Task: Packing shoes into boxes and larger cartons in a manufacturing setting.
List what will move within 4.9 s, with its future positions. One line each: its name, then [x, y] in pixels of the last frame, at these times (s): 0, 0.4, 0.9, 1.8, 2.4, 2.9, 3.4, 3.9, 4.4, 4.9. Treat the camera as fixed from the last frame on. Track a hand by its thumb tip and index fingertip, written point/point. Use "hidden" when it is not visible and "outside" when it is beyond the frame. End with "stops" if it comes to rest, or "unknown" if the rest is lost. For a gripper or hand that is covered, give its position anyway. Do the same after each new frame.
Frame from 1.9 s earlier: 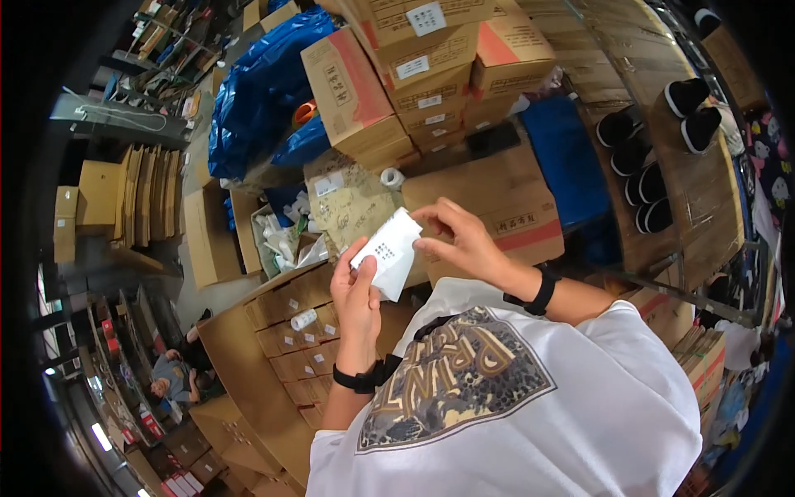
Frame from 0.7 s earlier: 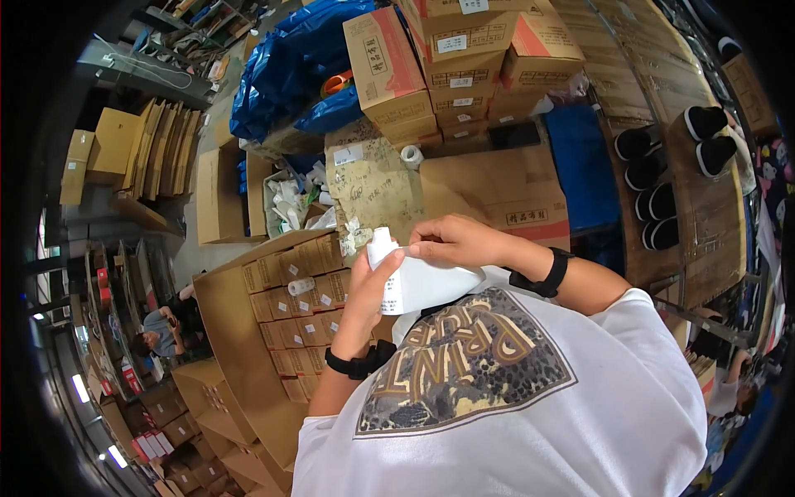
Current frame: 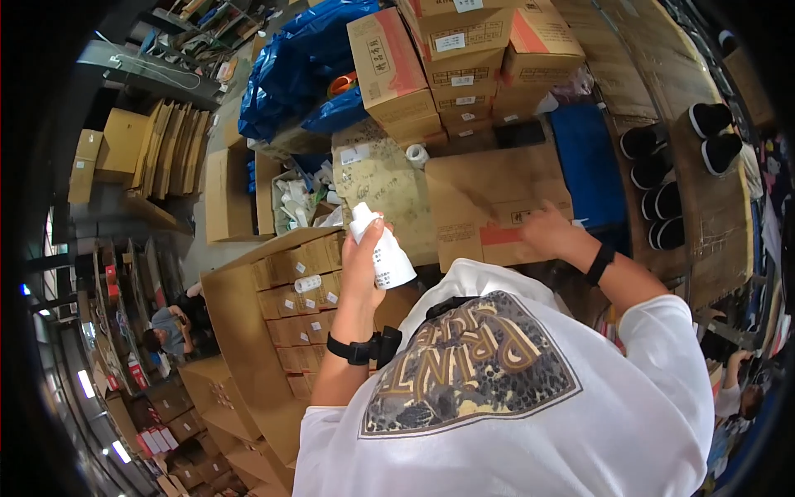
white label roll: [380, 248] [431, 268] [482, 141] hidden hidden hidden hidden hidden hidden hidden
stack of five brown and red shoe boxes: [460, 55] [460, 55] [460, 55] [460, 55] [436, 7] [448, 23] [453, 35] [453, 32] [460, 42] [436, 56]
left hand: [387, 225]/[384, 216] [451, 262]/[441, 237] [375, 235]/[357, 219] [445, 133]/[471, 132] [441, 117]/[480, 104] [448, 121]/[477, 104] [457, 141]/[491, 131] [446, 156]/[459, 146] [445, 148]/[459, 141] [438, 136]/[456, 137]
right hand: [508, 238]/[505, 222] [444, 255]/[436, 239] [489, 146]/[491, 144] unknown

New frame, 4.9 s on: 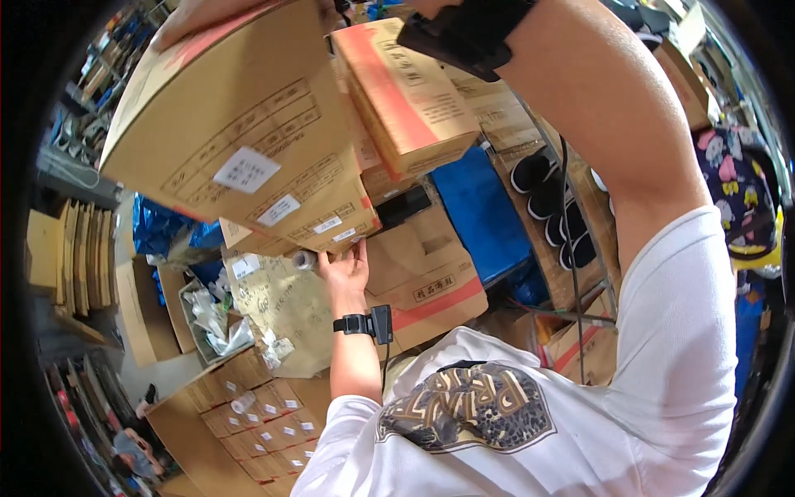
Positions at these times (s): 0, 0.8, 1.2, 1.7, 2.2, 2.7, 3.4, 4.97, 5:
stack of five brown and red shoe boxes: [292, 174] [309, 139] [293, 192] outside outside outside outside outside outside
left hand: [318, 241]/[337, 233] [322, 223]/[333, 203] [393, 276]/[381, 263] outside/[336, 477] outside outside outside outside outside
right hand: [152, 53]/[181, 32] [96, 106]/[116, 98] [88, 406]/[96, 387] outside outside outside outside outside outside

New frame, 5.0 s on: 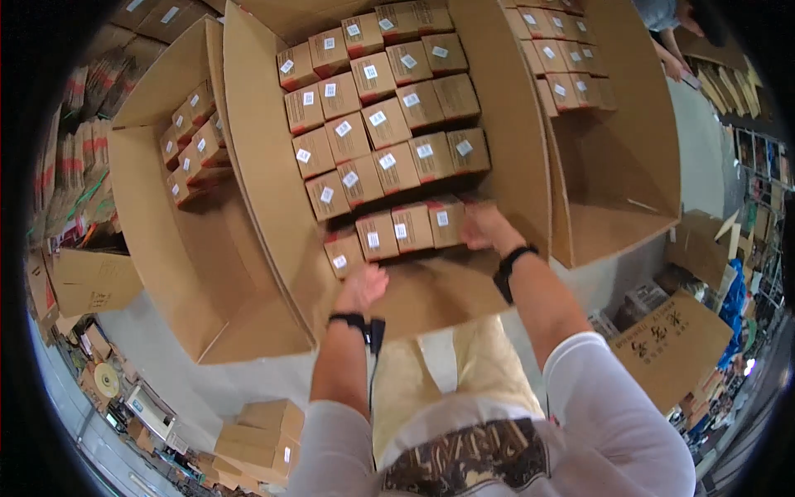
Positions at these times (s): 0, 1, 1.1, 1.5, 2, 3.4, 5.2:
stack of five brown and red shoe boxes: [411, 229] [408, 253] [392, 246] [400, 221] [392, 221] [399, 229] [411, 200]
left hand: [369, 261]/[377, 266] [356, 261]/[349, 253] [340, 258]/[340, 244] [334, 247]/[335, 246] [318, 161]/[317, 156] [314, 136]/[310, 109] [357, 331]/[345, 328]
right hand: [465, 213]/[462, 222] [461, 240]/[462, 240] [455, 216]/[449, 215] [427, 217]/[417, 223] [410, 251]/[398, 257] [351, 236]/[342, 236] [515, 267]/[511, 269]

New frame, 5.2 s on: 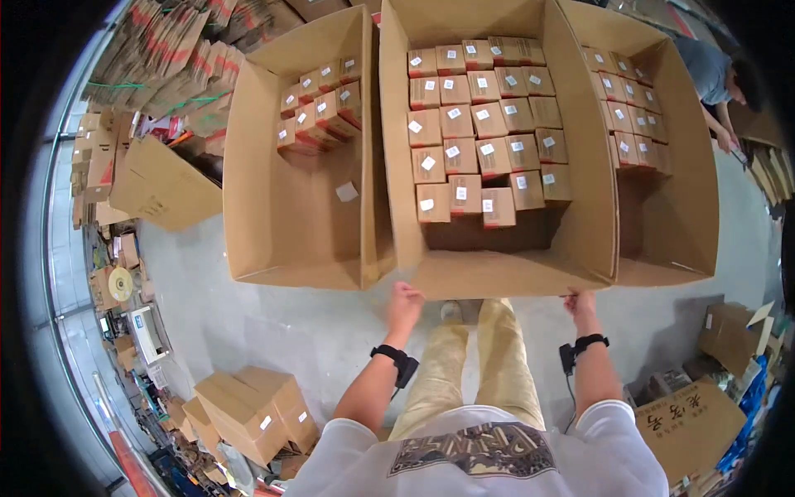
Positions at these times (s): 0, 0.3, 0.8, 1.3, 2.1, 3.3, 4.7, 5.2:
large open cardboard carton: [494, 155] [490, 144] [491, 136] [484, 135] [458, 116] stops
row of four brown shoe boxes: [456, 106] [456, 106] [456, 106] [456, 106] [456, 106] [443, 105] [446, 80] [446, 80]
row of four brown shoe boxes: [425, 111] [425, 111] [425, 111] [425, 111] [425, 111] [425, 111] [407, 120] [413, 111]
left hand: [415, 294]/[405, 289] [386, 334]/[379, 322] [357, 331]/[357, 320] [385, 209]/[389, 201] [412, 38]/[413, 38] [436, 54]/[428, 60] [408, 60]/[405, 61] [415, 65]/[410, 66]
right hand: [568, 283]/[564, 285] [568, 272]/[564, 273] [559, 273]/[551, 274] [553, 272]/[544, 279] [432, 176]/[426, 179] [452, 167]/[449, 174] [408, 189]/[415, 206] [422, 164]/[420, 186]

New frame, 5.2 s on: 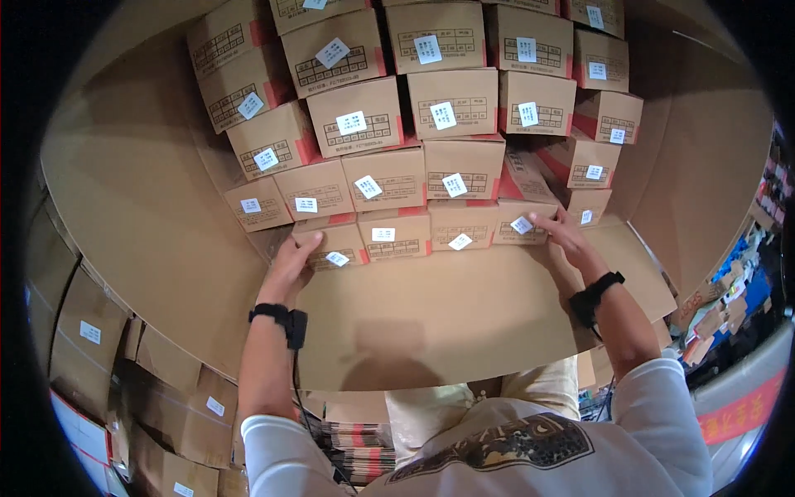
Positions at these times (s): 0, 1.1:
left hand: [323, 236]/[316, 231] [316, 232]/[266, 223]
right hand: [532, 218]/[542, 204] [411, 245]/[416, 211]

